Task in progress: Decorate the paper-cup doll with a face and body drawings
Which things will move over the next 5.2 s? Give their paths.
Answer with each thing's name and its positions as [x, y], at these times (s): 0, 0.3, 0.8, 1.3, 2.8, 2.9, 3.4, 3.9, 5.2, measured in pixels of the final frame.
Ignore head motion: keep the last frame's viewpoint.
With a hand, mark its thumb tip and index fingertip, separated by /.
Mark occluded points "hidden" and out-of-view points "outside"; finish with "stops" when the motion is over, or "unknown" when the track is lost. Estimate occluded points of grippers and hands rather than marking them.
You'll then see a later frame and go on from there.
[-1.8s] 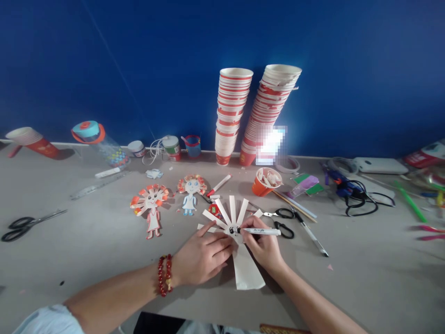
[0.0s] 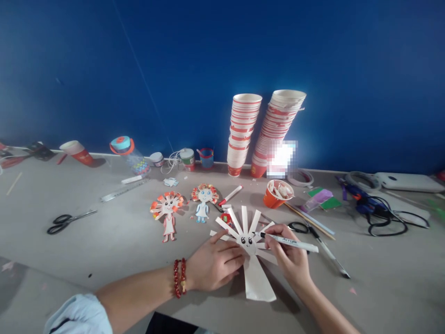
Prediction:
white marker with black tip: [291, 243] [294, 242] [301, 240] [376, 246] [324, 242] [317, 239] [306, 246] [311, 251] [246, 203]
white marker with red end: [232, 195] [232, 195] [232, 195] [232, 195] [232, 195] [232, 195] [232, 195] [232, 195] [234, 178]
red marker cap: [222, 203] [222, 203] [222, 203] [222, 203] [222, 203] [222, 203] [222, 203] [222, 203] [221, 186]
left hand: [240, 272]/[246, 261] [238, 273]/[247, 262] [234, 269]/[243, 265] [224, 245]/[231, 248] [233, 200]/[231, 202] [240, 202]/[239, 203] [268, 233]/[264, 230] [268, 245]/[270, 245] [223, 191]/[223, 191]
right hand: [269, 235]/[267, 236] [272, 234]/[270, 233] [279, 231]/[278, 232] [335, 226]/[339, 228] [305, 229]/[302, 233] [303, 230]/[299, 234] [293, 238]/[288, 239] [292, 241]/[293, 251] [274, 235]/[267, 233]

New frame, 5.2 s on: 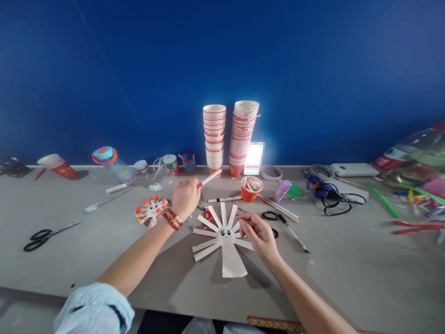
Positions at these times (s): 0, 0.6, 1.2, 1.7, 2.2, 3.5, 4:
white marker with red end: [211, 177] [251, 241] [247, 246] [245, 241] [262, 214] [237, 229] [236, 229]
red marker cap: [200, 186] [228, 247] [227, 265] [227, 261] [204, 243] [216, 264] [216, 264]
left hand: [201, 190]/[202, 191] [229, 248]/[226, 255] [233, 274]/[225, 277] [234, 270]/[229, 271] [210, 250]/[207, 255] [220, 267]/[221, 259] [221, 268]/[220, 260]
right hand: [241, 221]/[238, 221] [235, 242]/[238, 250] [235, 262]/[237, 271] [235, 255]/[238, 266] [259, 217]/[261, 224] [235, 238]/[235, 242] [235, 239]/[234, 242]

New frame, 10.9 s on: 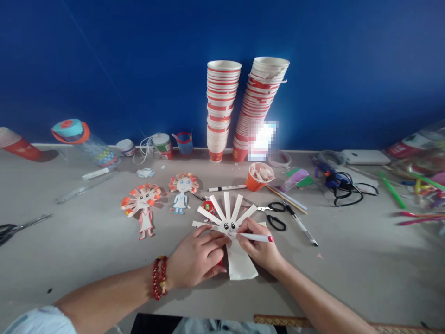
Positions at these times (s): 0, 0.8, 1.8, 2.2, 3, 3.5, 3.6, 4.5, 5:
white marker with red end: [254, 237] [253, 237] [258, 234] [257, 234] [263, 232] stops
right hand: [241, 235]/[242, 238] [240, 235]/[241, 237] [246, 231]/[246, 237] [245, 232]/[246, 237] [247, 226]/[246, 228] [248, 230]/[249, 237] stops

